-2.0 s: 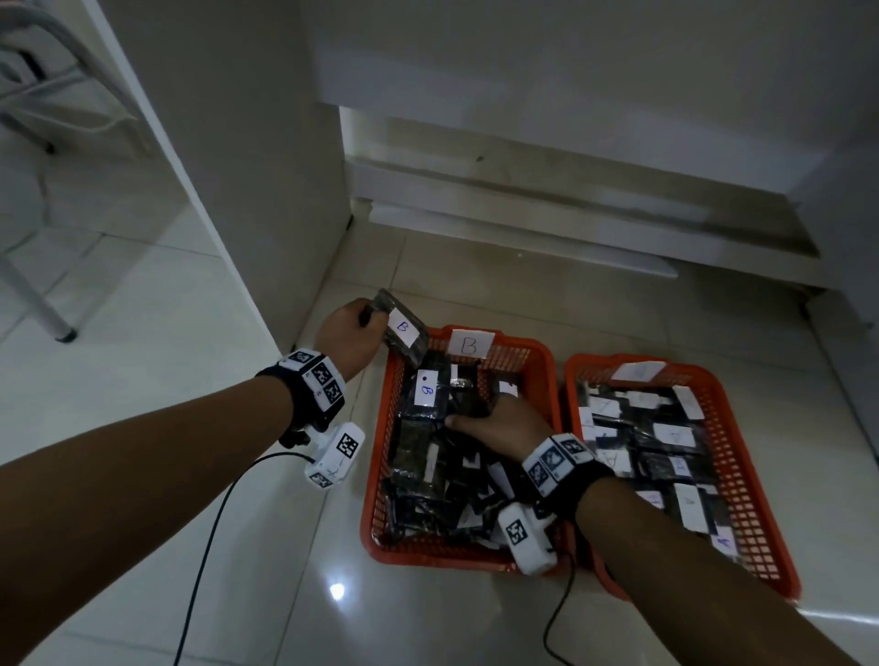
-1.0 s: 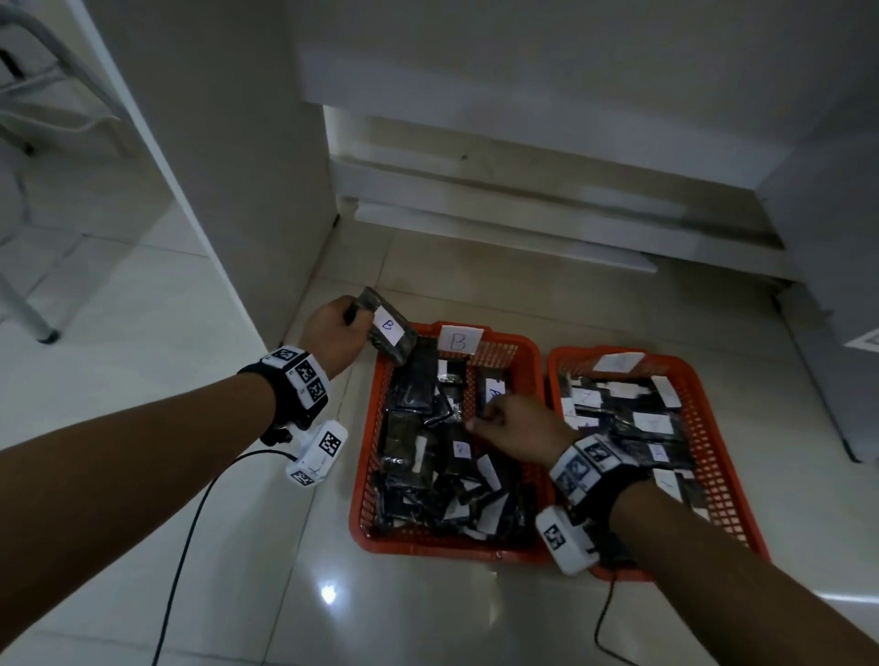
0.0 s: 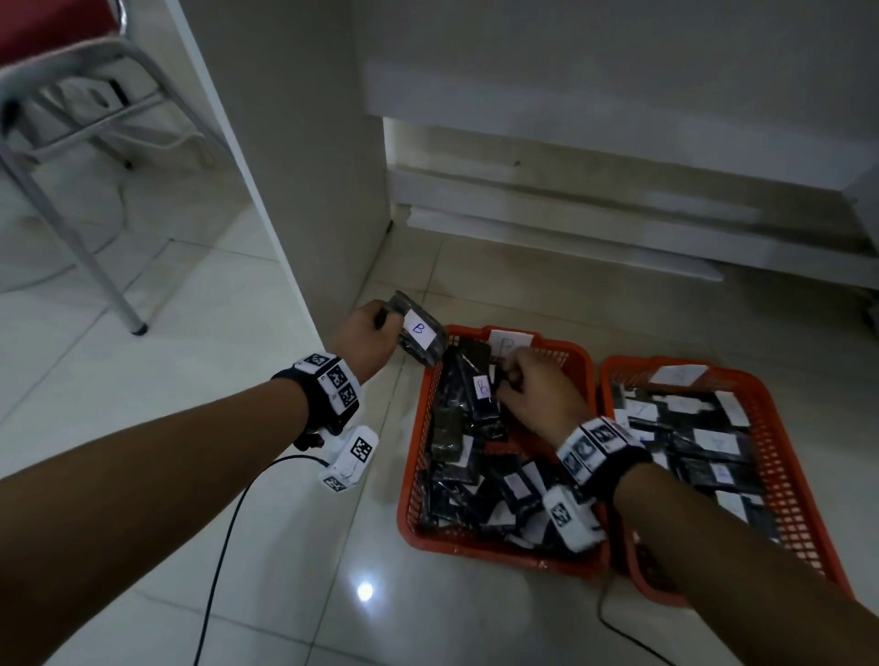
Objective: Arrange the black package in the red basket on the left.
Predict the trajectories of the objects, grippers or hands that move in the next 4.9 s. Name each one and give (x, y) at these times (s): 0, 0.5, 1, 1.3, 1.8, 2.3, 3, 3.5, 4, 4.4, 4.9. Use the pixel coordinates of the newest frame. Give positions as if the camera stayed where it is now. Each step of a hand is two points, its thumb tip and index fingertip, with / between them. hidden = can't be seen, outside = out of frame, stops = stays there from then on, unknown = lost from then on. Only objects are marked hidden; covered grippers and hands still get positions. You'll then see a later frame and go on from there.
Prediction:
black package with blue B label: (419, 328) (457, 336) (433, 319) (410, 324) (463, 327) (445, 323) (417, 316) (435, 321) (447, 327) (451, 325) (456, 323)
black package with white label: (519, 486) (513, 483) (495, 387) (454, 386) (450, 386) (450, 386) (450, 386) hidden hidden hidden hidden
black package labelled COMPLETED: hidden hidden hidden hidden hidden hidden (470, 388) (459, 403) stops
glossy dark package: hidden hidden hidden hidden hidden hidden hidden hidden hidden (549, 521) (472, 489)
left hand: (394, 315)/(397, 325) (438, 318)/(439, 327) (409, 303)/(412, 314) (386, 310)/(389, 319) (439, 310)/(442, 317) (420, 306)/(424, 317) (393, 299)/(396, 308) (414, 304)/(416, 313) (425, 310)/(426, 320) (425, 307)/(429, 315) (432, 304)/(436, 309)
right hand: (498, 386)/(505, 375) (530, 469)/(535, 467) (510, 369)/(515, 359) (477, 370)/(482, 362) (548, 469)/(544, 440) (550, 454)/(563, 453) (474, 401)/(468, 380) (519, 439)/(510, 424) (543, 509)/(550, 493) (569, 530)/(564, 500) (479, 496)/(484, 470)

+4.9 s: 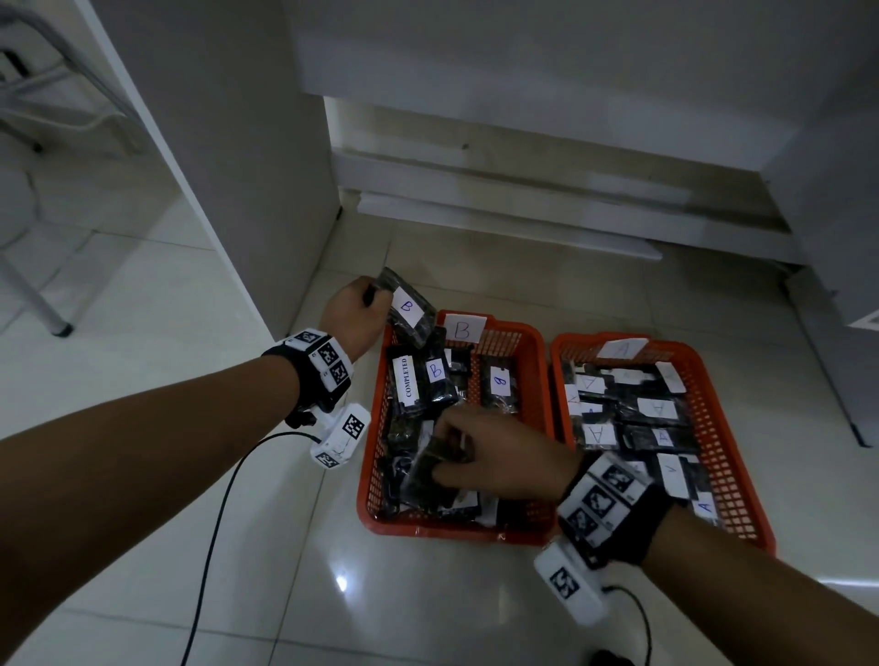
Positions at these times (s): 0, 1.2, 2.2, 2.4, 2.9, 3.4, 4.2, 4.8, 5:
black package with blue B label: (408, 308) (507, 431) (504, 454) (502, 455) (497, 446) stops
glossy dark package: (431, 471) (417, 491) stops
left hand: (382, 289)/(387, 294) (472, 348)/(475, 334) (471, 333)/(467, 337) (467, 335)/(465, 339) (456, 336)/(458, 341) (451, 335)/(455, 341) (440, 334)/(443, 340) (445, 343)/(448, 351) (449, 346)/(451, 353)
right hand: (435, 476)/(440, 451) (513, 432)/(511, 412) (508, 454)/(502, 436) (513, 479)/(500, 436) (508, 476)/(500, 435) (484, 479)/(505, 469) (510, 379)/(507, 372) (488, 501)/(501, 486) (495, 492)/(500, 473)

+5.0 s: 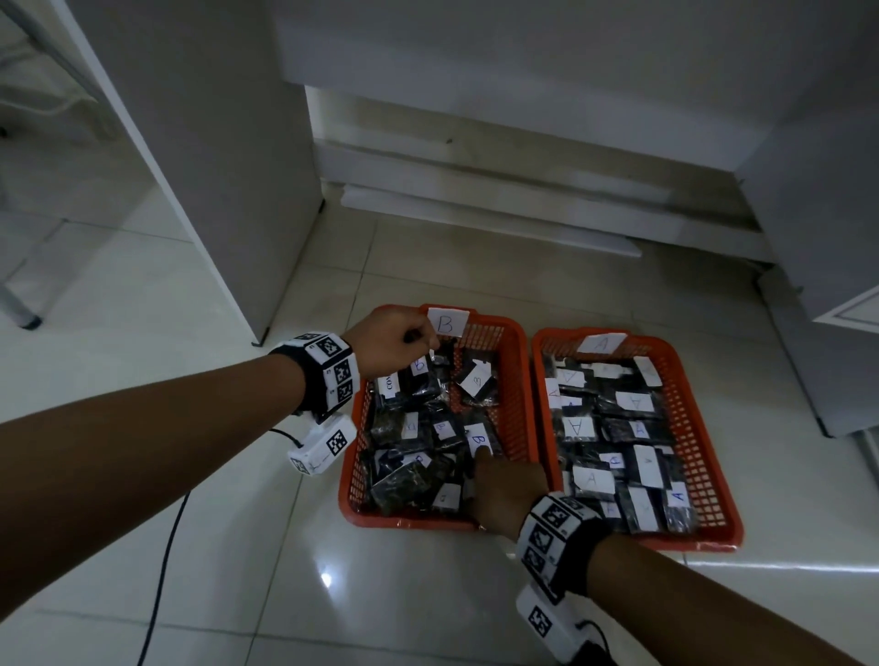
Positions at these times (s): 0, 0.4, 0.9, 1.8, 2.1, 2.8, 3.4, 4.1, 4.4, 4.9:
crinkled shiny package with B label: hidden hidden hidden (431, 472) (431, 472) (431, 472) (431, 472) (428, 472) (432, 473) (516, 389)
left hand: (431, 339)/(432, 346) (425, 328)/(430, 334) (444, 337)/(448, 342) (387, 331)/(394, 328) (412, 332)/(415, 332) (405, 340)/(411, 346) (401, 340)/(407, 346) (424, 384)/(422, 384) (437, 415)/(439, 402) (467, 446)/(471, 420)
right hand: (475, 484)/(481, 465) (463, 498)/(483, 457) (500, 457)/(512, 477) (482, 405)/(481, 383) (478, 465)/(467, 414) (489, 485)/(504, 449) (485, 460)/(475, 416) (428, 482)/(480, 479) (445, 492)/(463, 472) (531, 364)/(525, 372)

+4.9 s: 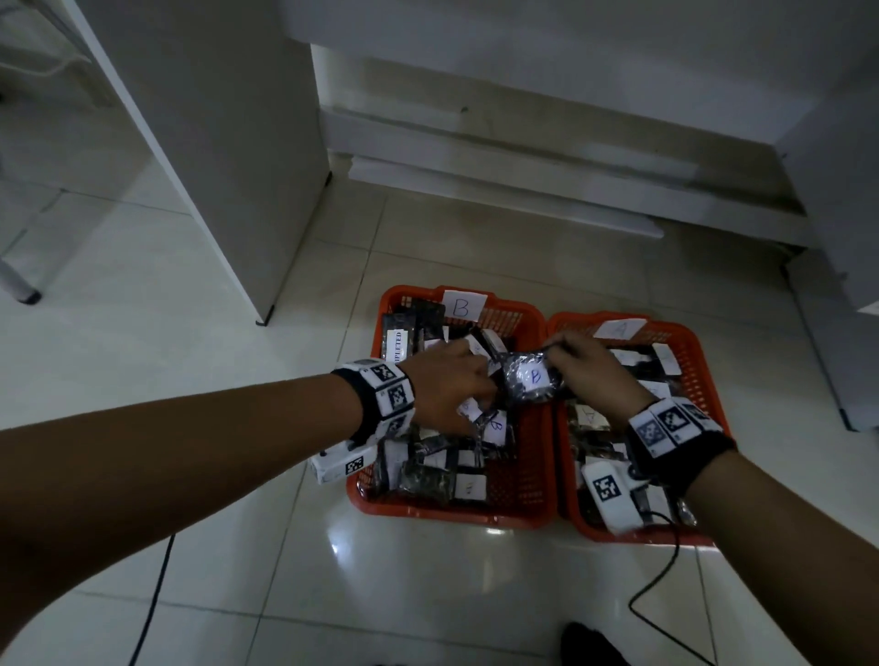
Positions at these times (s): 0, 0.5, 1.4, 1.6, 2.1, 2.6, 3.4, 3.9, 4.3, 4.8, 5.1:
crinkled shiny package with B label: (530, 376) (529, 384) (534, 382) (520, 413) (495, 480) (487, 481) stops
left hand: (478, 434)/(482, 407) (458, 498)/(476, 487) (499, 319)/(482, 306) (493, 399)/(487, 382) (465, 434)/(475, 405) (470, 418)/(474, 400) (411, 381)/(411, 372) (400, 393)/(398, 380) (405, 438)/(406, 387) (404, 436)/(410, 392) (403, 436)/(411, 392)
right hand: (548, 351)/(541, 359) (547, 361)/(540, 365) (552, 363)/(546, 363) (533, 401)/(530, 388) (514, 462)/(509, 451) (505, 449)/(495, 453) (442, 496)/(446, 480) (499, 395)/(512, 374) (431, 458)/(442, 419) (446, 422)/(425, 412) (494, 367)/(489, 367)

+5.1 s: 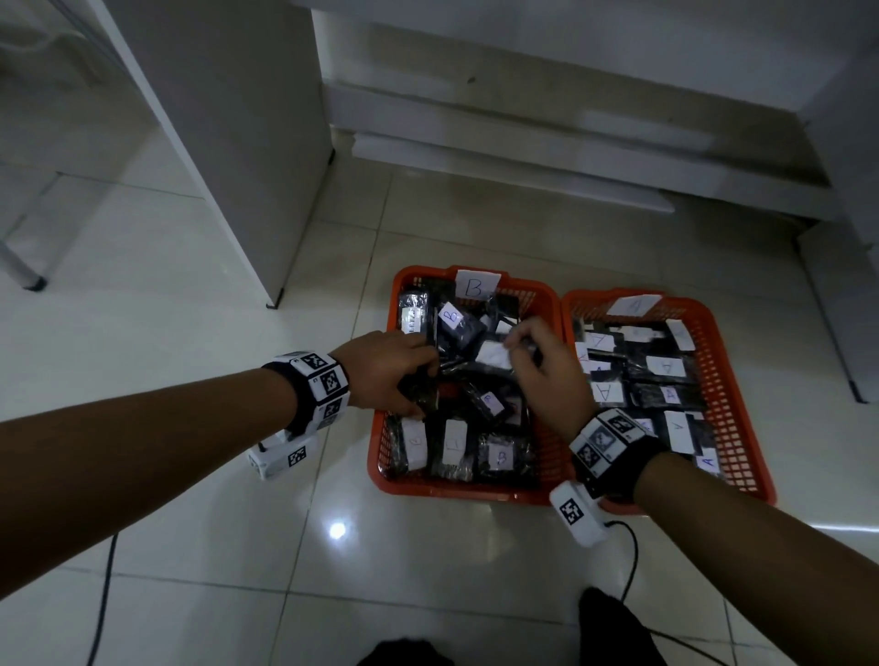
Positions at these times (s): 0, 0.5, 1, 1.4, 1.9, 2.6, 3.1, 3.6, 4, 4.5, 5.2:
black package with pink B label: (411, 444) (411, 444) (411, 444) (411, 444) (411, 444) (411, 444) (426, 417) (431, 372) (449, 324) (440, 327) (424, 308)
black package with long white label: (453, 446) (453, 446) (453, 446) (453, 446) (453, 446) (453, 446) (453, 446) (470, 447) (457, 443) (458, 445) (535, 394)
left hand: (422, 416)/(428, 373) (419, 421)/(428, 377) (417, 419)/(423, 379) (424, 407)/(426, 378) (428, 435)/(415, 398) (408, 437)/(418, 403) (420, 410)/(414, 395) (421, 360)/(413, 351) (440, 304)/(432, 303) (429, 307)/(423, 306) (414, 283)/(410, 287)
right hand: (513, 346)/(508, 346) (479, 401)/(483, 367) (449, 465)/(446, 396) (434, 361)/(423, 390) (498, 364)/(514, 367) (467, 446)/(453, 396) (460, 433)/(456, 397) (459, 409)/(456, 390) (476, 369)/(476, 355) (454, 452)/(440, 393) (510, 351)/(504, 347)

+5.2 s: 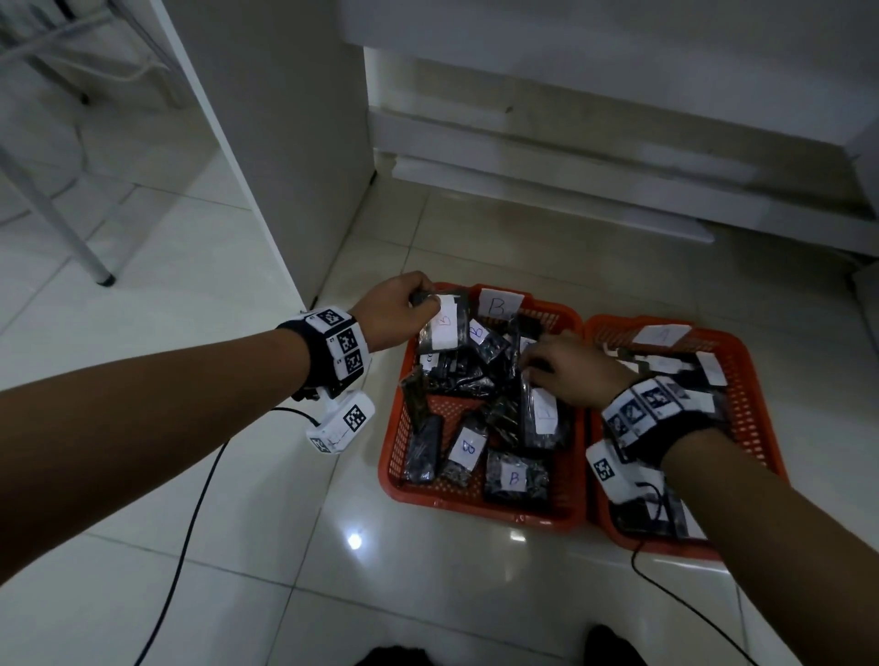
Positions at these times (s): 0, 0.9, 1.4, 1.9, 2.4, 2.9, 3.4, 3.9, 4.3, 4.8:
black package with pink B label: (444, 323) (441, 306) (439, 312) (438, 315) (429, 300) (448, 384) (448, 470) (452, 464) stops
olive-black package: (415, 398) (415, 398) (415, 398) (410, 391) (436, 396) (436, 396) (436, 396) (436, 396) (446, 406) (502, 316)
plain black package: (423, 449) (423, 449) (421, 456) (428, 457) (517, 336) (511, 332) (511, 332) (511, 332) (511, 332) hidden
shiny black package with blue B label: (466, 449) (494, 361) (506, 356) stops
left hand: (435, 298)/(431, 302) (426, 283)/(424, 286) (423, 289)/(422, 294) (423, 293)/(423, 297) (410, 279)/(409, 283) (452, 360)/(450, 359) (444, 354)/(450, 357) (440, 362)/(442, 364) (452, 391)/(428, 365) (479, 286)/(462, 312)
right hand: (526, 370)/(521, 367) (509, 359)/(507, 349) (412, 456)/(424, 434) (434, 441)/(436, 427) (524, 297)/(526, 300) (466, 380)/(464, 345) (475, 457)/(477, 459) (472, 452)/(473, 451) (528, 412)/(560, 377) (538, 395)/(557, 407)

